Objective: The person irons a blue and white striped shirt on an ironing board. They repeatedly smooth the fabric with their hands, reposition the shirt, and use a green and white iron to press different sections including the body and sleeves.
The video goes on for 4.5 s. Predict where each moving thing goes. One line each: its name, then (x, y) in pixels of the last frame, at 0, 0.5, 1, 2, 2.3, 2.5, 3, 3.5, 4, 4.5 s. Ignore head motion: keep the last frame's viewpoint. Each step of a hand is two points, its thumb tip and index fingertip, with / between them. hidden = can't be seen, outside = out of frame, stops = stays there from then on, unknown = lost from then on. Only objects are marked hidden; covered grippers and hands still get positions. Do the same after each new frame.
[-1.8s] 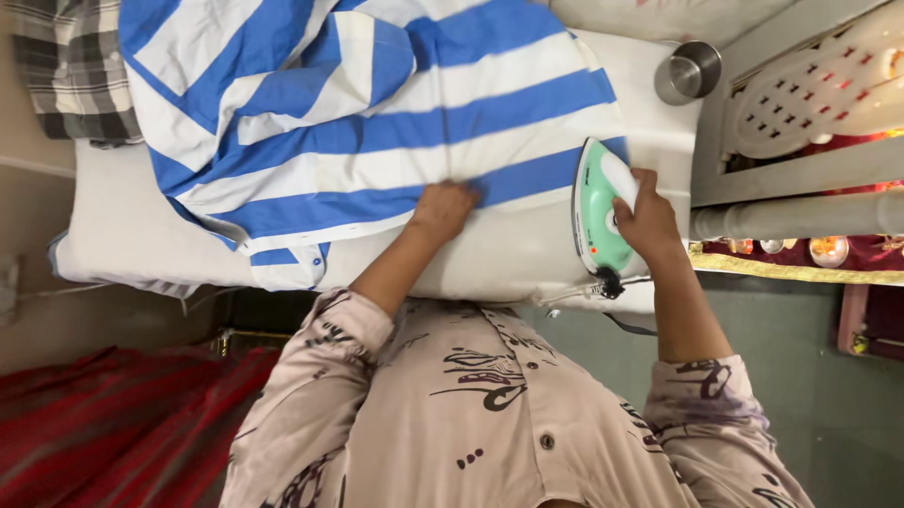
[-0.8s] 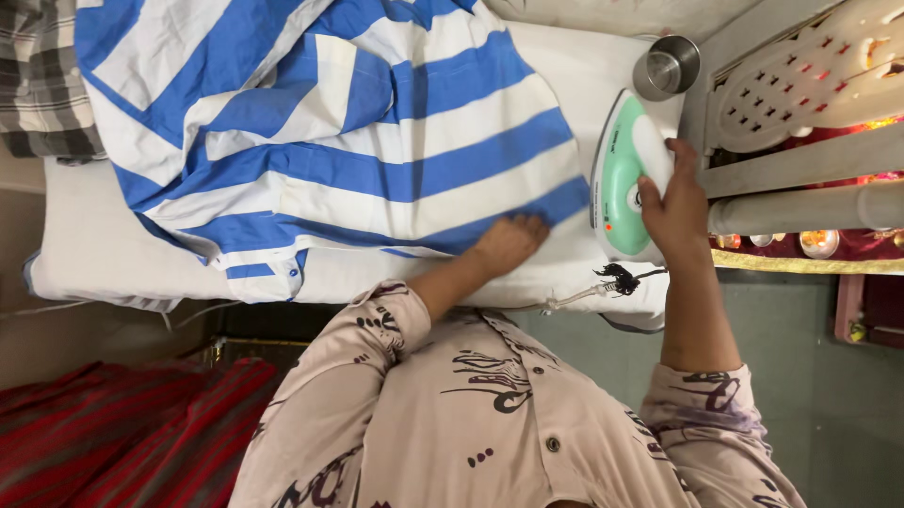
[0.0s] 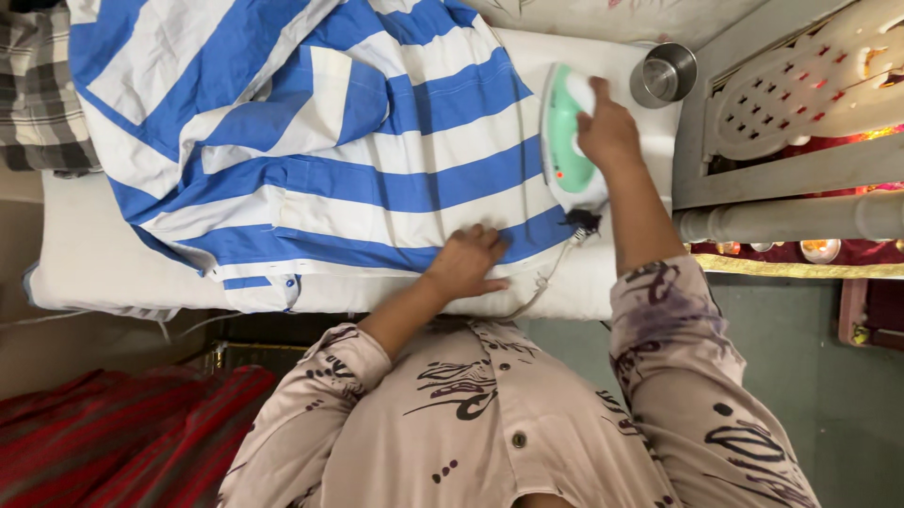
blue and white striped shirt: (318, 155) (299, 149) (270, 135) (284, 108) (281, 99) (276, 100) (230, 135) (443, 62) (406, 58) outside
green and white iron: (573, 138) (594, 163) (610, 156) stops
left hand: (499, 280)/(503, 245) (425, 224)/(446, 211) (160, 303)/(178, 309) (227, 165)/(220, 157) (350, 164)/(309, 109) (340, 161)/(332, 128) (13, 326)/(129, 275) (168, 174)/(170, 159) (130, 33)/(141, 25) outside
right hand: (583, 120)/(597, 82) (606, 144)/(607, 95) (394, 126)/(426, 54) (456, 88)/(443, 39) (417, 120)/(411, 109) (398, 137)/(391, 111) (374, 78)/(357, 67) outside outside outside

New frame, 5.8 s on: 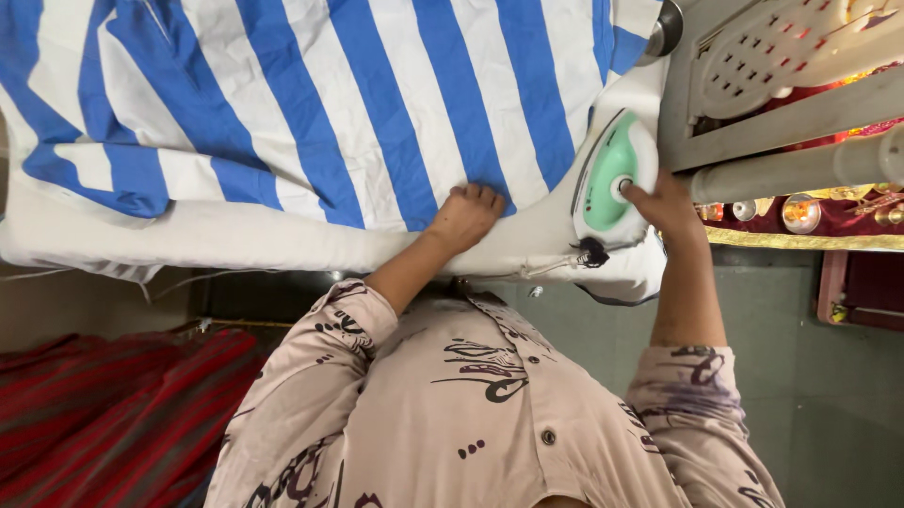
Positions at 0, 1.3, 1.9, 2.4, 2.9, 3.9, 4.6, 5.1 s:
blue and white striped shirt: (332, 106) (374, 105) (343, 104) (323, 122) stops
green and white iron: (614, 181) (459, 174) (420, 159) (381, 176) (364, 194) (448, 122) (537, 161) (561, 153)
left hand: (485, 215)/(489, 203) (242, 156)/(239, 154) (208, 248)/(157, 266) (240, 141)/(235, 118) (219, 146)/(225, 114) (349, 141)/(355, 108) (390, 151)/(369, 109) (389, 149)/(369, 108)
right hand: (627, 189)/(638, 173) (469, 172)/(472, 138) (434, 160)/(430, 125) (395, 173)/(372, 134) (383, 192)/(351, 152) (458, 124)/(461, 77) (551, 167)/(570, 129) (572, 157)/(585, 118)

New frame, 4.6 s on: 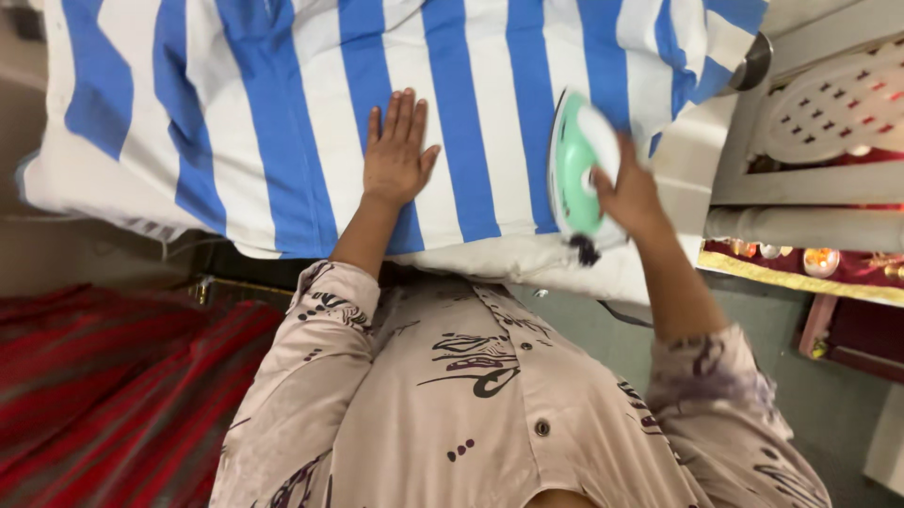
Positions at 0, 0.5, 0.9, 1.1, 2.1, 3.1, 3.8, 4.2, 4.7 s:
green and white iron: (585, 169) (612, 165) (551, 140) (524, 194) (436, 213) (334, 236) (537, 208) (595, 124) (607, 180)
left hand: (436, 146)/(419, 100) (435, 144)/(418, 98) (427, 163)/(415, 124) (353, 166)/(339, 140) (261, 222)/(201, 229) (198, 199)/(193, 181) (427, 153)/(410, 116) (441, 159)/(430, 115) (457, 163)/(442, 122)
right hand: (599, 178)/(622, 140) (624, 171)/(642, 131) (566, 148)/(566, 100) (551, 199)/(527, 155) (458, 217)/(422, 178) (356, 240)/(317, 205) (556, 215)/(561, 171) (606, 116)/(631, 86) (615, 173)/(634, 145)

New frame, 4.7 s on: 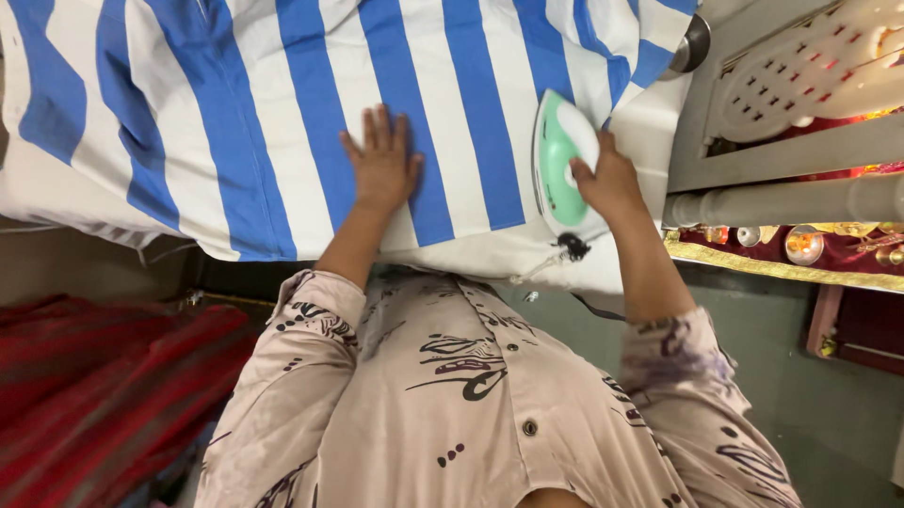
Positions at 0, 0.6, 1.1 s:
green and white iron: (566, 167) (613, 198) (710, 147)
left hand: (420, 156)/(403, 116) (486, 237)/(498, 186) (508, 245)/(512, 214)
right hand: (572, 159)/(592, 131) (626, 214)/(636, 191) (675, 171)/(721, 165)

